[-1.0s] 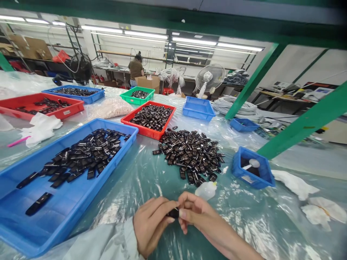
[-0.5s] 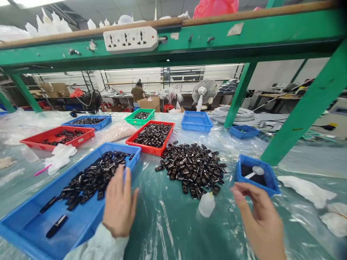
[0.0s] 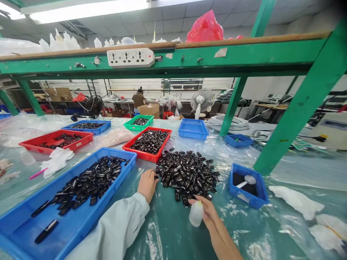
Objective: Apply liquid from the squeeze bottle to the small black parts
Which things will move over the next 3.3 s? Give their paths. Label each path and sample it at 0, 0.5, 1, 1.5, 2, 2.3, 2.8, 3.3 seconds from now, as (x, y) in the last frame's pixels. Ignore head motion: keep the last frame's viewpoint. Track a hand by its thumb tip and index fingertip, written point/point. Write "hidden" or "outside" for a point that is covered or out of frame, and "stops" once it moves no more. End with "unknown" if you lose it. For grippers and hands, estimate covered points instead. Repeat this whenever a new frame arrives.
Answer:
translucent squeeze bottle: (196, 213) (197, 212) (192, 222) (192, 227) stops
small black plastic part: (156, 177) (150, 208) (154, 213) (152, 212) (158, 220) (158, 223) stops
left hand: (158, 176)/(157, 175) (156, 202)/(153, 211) (159, 212)/(163, 216) (160, 217)/(161, 212) (166, 229)/(168, 219) (169, 235)/(169, 223) stops
right hand: (203, 207)/(196, 197) (192, 213)/(196, 200) (188, 225)/(189, 209) (189, 225)/(187, 220) (188, 228)/(186, 223) (189, 225)/(187, 225) stops

